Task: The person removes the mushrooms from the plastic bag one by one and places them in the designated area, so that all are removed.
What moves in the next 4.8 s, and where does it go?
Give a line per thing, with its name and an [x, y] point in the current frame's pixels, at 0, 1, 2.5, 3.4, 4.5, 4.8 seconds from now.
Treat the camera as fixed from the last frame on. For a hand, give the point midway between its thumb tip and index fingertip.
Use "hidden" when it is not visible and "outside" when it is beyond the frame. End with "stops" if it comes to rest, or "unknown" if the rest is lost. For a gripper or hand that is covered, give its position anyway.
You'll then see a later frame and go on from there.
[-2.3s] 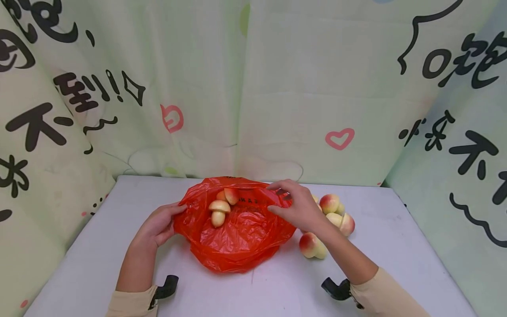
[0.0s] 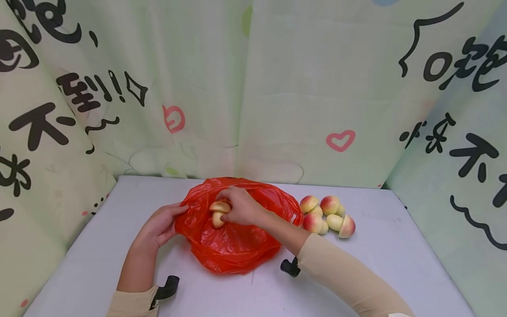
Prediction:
toy mushroom with pale cap: [219, 213] [218, 216] [220, 220] [225, 219] [246, 214] [253, 216]
right hand: [225, 208] [221, 215] [223, 218] [230, 215] [252, 210] [259, 212]

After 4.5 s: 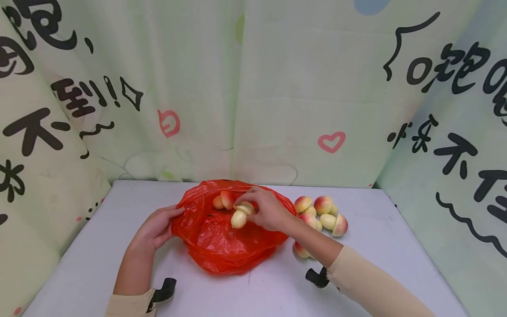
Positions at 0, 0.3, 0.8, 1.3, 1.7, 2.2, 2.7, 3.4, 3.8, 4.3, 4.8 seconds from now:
toy mushroom with pale cap: [242, 215] [248, 217] [263, 219] [279, 220] [292, 221] [313, 222] [327, 227] [337, 239] [340, 244] [339, 246] [337, 247]
right hand: [247, 211] [254, 213] [267, 215] [283, 216] [297, 217] [318, 220] [332, 226] [341, 237] [344, 242] [343, 242] [340, 241]

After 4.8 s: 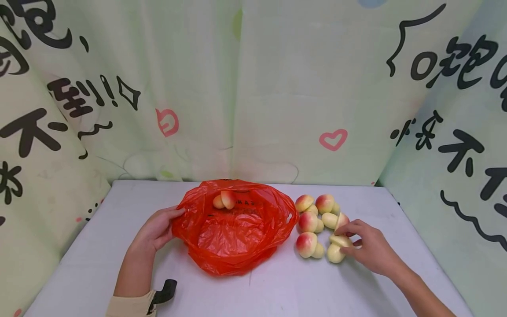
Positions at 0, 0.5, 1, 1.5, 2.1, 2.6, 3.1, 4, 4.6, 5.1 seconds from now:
right hand: [342, 241] [341, 241] [333, 230] [310, 220] [282, 210] [261, 201] [244, 200] [235, 198] stops

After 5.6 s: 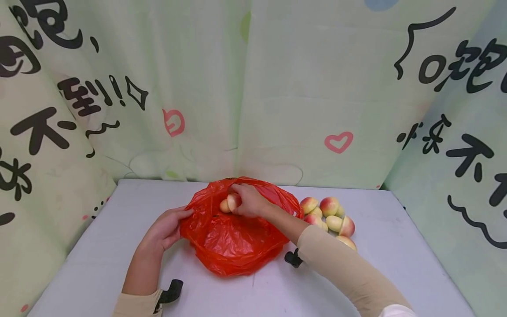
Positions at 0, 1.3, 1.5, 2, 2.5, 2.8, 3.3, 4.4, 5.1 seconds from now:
toy mushroom with red-tipped cap: [231, 203] [237, 214] [241, 214] [250, 217] [257, 228] [262, 234] [270, 245] [298, 264] [308, 272]
right hand: [237, 199] [245, 211] [248, 211] [258, 214] [266, 224] [271, 229] [280, 241] [305, 260] [316, 268]

